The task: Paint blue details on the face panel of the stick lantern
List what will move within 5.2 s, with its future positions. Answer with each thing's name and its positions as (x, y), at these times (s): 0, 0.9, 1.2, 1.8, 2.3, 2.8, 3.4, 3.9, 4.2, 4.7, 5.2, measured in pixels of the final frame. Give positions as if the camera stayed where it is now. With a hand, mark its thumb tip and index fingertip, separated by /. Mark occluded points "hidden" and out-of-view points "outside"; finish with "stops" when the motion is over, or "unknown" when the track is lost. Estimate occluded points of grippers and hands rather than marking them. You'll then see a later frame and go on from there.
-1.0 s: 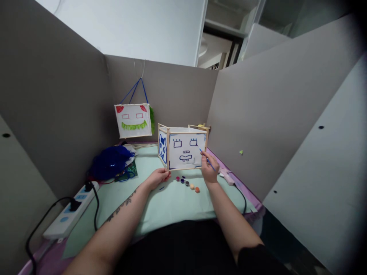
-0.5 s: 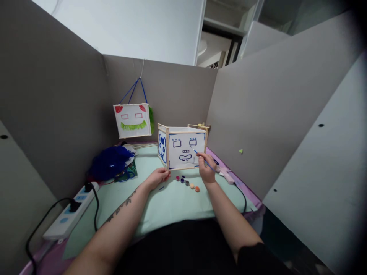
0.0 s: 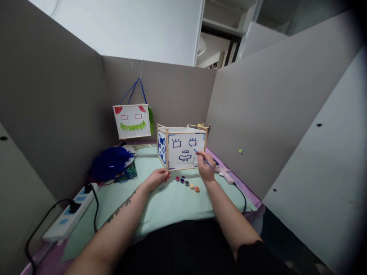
blue paintbrush: (205, 160) (207, 157) (209, 154) (211, 153) (211, 153) (210, 152) (213, 152) (211, 153) (210, 152) (211, 151) (215, 165)
right hand: (201, 156)/(197, 153) (205, 153)/(201, 153) (207, 150)/(203, 151) (208, 149)/(204, 150) (208, 148)/(204, 149) (207, 148)/(203, 149) (210, 148)/(206, 148) (209, 151)/(206, 150) (205, 151)/(203, 149) (207, 149)/(205, 148) (213, 162)/(209, 160)

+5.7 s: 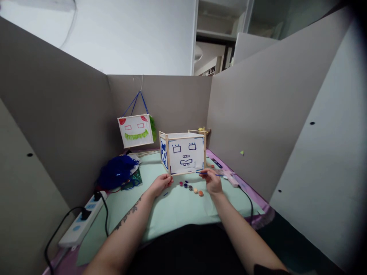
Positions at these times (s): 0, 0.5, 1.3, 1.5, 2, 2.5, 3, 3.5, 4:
stick lantern with blue face: (183, 154) (184, 148) (178, 142) (178, 139) (180, 132) (176, 132) (175, 134) (175, 135) (178, 132)
blue paintbrush: (209, 173) (212, 167) (215, 155) (212, 161) (209, 159) (213, 193) (212, 195) (208, 191) (200, 169)
strip of small paint pots: (191, 188) (191, 188) (191, 188) (191, 188) (191, 188) (191, 188) (191, 188) (192, 189) (189, 171)
left hand: (174, 177)/(171, 180) (174, 172)/(173, 175) (164, 155)/(165, 161) (164, 151)/(165, 156) (169, 146)/(169, 148) (170, 147)/(169, 147) (173, 149)/(172, 150) stops
right hand: (207, 172)/(203, 172) (212, 162)/(211, 169) (220, 153)/(218, 156) (217, 158)/(216, 160) (211, 158)/(207, 160) (205, 204)/(204, 192) (206, 206)/(204, 195) (202, 197)/(201, 193) (198, 171)/(197, 171)

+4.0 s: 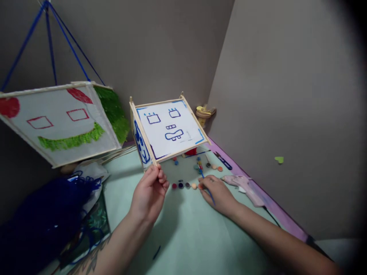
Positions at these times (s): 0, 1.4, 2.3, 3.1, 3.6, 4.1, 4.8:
left hand: (160, 167)/(159, 168) (154, 164)/(156, 164) (153, 163)/(154, 163) (155, 167)/(156, 168) (153, 166)/(155, 166) stops
right hand: (204, 190)/(201, 189) (203, 193)/(196, 190) (200, 189)/(194, 189) (197, 190)/(190, 189) (197, 190)/(191, 189) (197, 190)/(191, 189) (202, 185)/(195, 186)

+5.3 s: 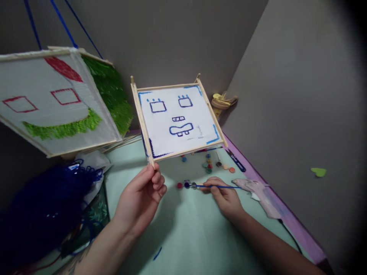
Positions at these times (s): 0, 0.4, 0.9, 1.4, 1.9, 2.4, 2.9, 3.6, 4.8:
stick lantern with blue face: (178, 120) (177, 120) (177, 120) (181, 127) stops
blue paintbrush: (217, 186) (223, 180) (223, 182) (366, 178) (285, 129) (293, 134) (280, 134) (272, 132) (270, 131)
left hand: (155, 167)/(158, 168) (153, 169)/(156, 168) (154, 169)/(157, 169) (166, 181)/(166, 184) (166, 178)/(166, 183) (164, 177)/(164, 180) stops
right hand: (212, 186)/(205, 185) (224, 177)/(217, 178) (227, 182)/(219, 182) (362, 183)/(310, 168) (265, 123)/(256, 122) (266, 128)/(252, 135) (256, 129)/(244, 134) (252, 128)/(241, 133) (251, 129)/(240, 134)

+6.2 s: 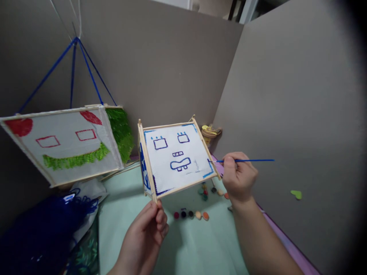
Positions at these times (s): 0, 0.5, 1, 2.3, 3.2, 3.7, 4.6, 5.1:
blue paintbrush: (241, 160) (240, 161) (243, 161) (242, 162) (231, 161) (230, 160) (235, 159) (228, 158)
right hand: (229, 158)/(223, 163) (229, 159)/(223, 165) (230, 159)/(224, 166) (231, 160)/(225, 168) (220, 160)/(217, 166) (219, 161)/(216, 166) (222, 158)/(220, 162) (217, 159)/(216, 165)

